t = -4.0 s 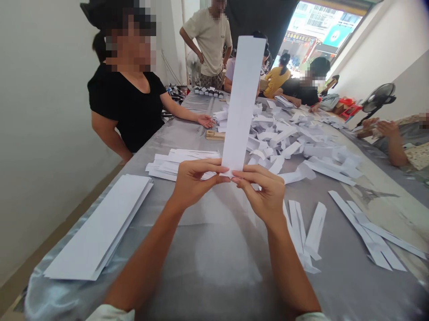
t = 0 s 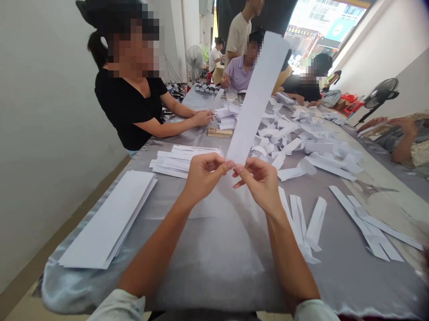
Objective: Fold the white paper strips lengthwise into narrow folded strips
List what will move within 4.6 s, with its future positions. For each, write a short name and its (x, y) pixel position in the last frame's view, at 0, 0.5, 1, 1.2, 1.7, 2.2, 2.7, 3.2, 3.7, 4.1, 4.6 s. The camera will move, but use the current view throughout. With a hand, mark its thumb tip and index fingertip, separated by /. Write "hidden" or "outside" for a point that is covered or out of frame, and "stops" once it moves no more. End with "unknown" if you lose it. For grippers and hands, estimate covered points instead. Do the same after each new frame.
folded white paper strip: (255, 102) (256, 102) (258, 108) (264, 107) (274, 123) (251, 132) (265, 219) stops
left hand: (238, 165)/(230, 171) (236, 164)/(232, 170) (234, 165)/(235, 172) (232, 164)/(232, 172) (237, 163)/(233, 171) (239, 162)/(234, 170) (251, 174)/(248, 186) (236, 218)/(228, 231) (141, 218)/(136, 211) (132, 219)/(129, 220) (120, 220)/(126, 210)
right hand: (236, 167)/(237, 167) (234, 167)/(238, 169) (233, 168)/(236, 165) (232, 169)/(234, 163) (233, 171)/(238, 164) (233, 177)/(239, 177) (281, 237)/(284, 230) unknown

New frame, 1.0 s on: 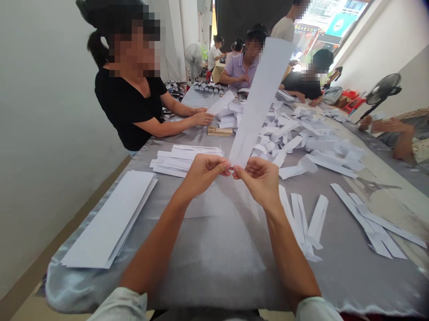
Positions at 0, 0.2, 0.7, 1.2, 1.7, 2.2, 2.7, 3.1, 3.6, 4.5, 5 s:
folded white paper strip: (257, 105) (263, 104) (274, 121) (251, 130) (266, 217) stops
long white paper sheet: (111, 217) (111, 217) (111, 217) (111, 217) (111, 217) (111, 217) (111, 217) (115, 215) (115, 219) (177, 201) (114, 218)
left hand: (234, 164)/(235, 171) (231, 163)/(231, 170) (237, 162)/(233, 169) (238, 160)/(234, 168) (251, 172)/(248, 184) (237, 217)/(228, 230) (141, 217)/(137, 211) (133, 219)/(130, 220) (120, 220)/(127, 210) (165, 209)/(170, 202) (117, 220)/(124, 211)
right hand: (233, 167)/(236, 164) (231, 168)/(234, 162) (233, 170)/(238, 163) (233, 176)/(239, 175) (282, 235)/(285, 228) unknown

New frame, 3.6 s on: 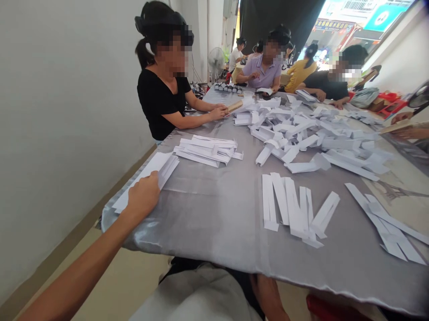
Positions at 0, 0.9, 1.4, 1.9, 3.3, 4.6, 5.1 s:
long white paper sheet: (150, 177) (196, 167) (148, 179) (165, 169) (237, 175) (240, 173) (241, 173)
left hand: (152, 181)/(156, 177) (185, 176)/(189, 173) (149, 183)/(153, 179) (163, 173)/(165, 166) unknown

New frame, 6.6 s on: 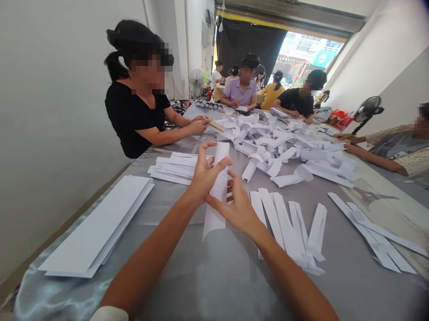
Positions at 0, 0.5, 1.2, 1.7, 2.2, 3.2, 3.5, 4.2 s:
long white paper sheet: (217, 190) (217, 193) (217, 208) (218, 211) (217, 213) (216, 213) (218, 231) (233, 247)
left hand: (232, 157)/(218, 144) (226, 153)/(217, 150) (249, 177)/(235, 157) (254, 181)/(239, 159) (255, 182)/(239, 159) (255, 186)/(241, 162) (251, 183)/(245, 166) (228, 175)/(236, 178)
right hand: (206, 196)/(224, 172) (216, 194)/(221, 181) (249, 176)/(246, 163) (251, 178)/(248, 167) (251, 179)/(247, 169) (249, 175)/(247, 180) (252, 175)/(248, 183) (234, 178)/(235, 182)

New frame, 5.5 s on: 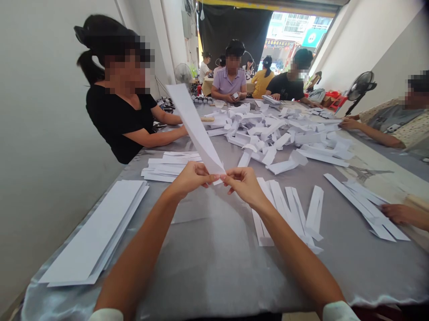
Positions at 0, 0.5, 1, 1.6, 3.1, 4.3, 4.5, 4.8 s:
long white paper sheet: (198, 134) (208, 143) (210, 148) (205, 152) (205, 158) (211, 161) (208, 157) (209, 158)
right hand: (219, 175)/(220, 179) (221, 173)/(221, 178) (223, 173)/(221, 181) (225, 171)/(219, 177) (226, 170)/(222, 170) (229, 168)/(224, 169) (230, 170)/(222, 162) (230, 169)/(223, 165)

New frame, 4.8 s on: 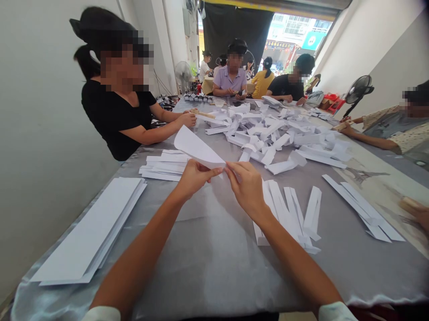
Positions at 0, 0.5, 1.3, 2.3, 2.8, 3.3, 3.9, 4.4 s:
long white paper sheet: (209, 156) (214, 157) (212, 161) (220, 174) (221, 177) (221, 176) (223, 178) (225, 187)
right hand: (230, 168)/(223, 163) (231, 168)/(224, 166) (230, 168)/(223, 165) (227, 171)/(222, 174) (226, 172)/(220, 170) (225, 171)/(220, 166) (226, 169)/(222, 166) (225, 169)/(221, 170)

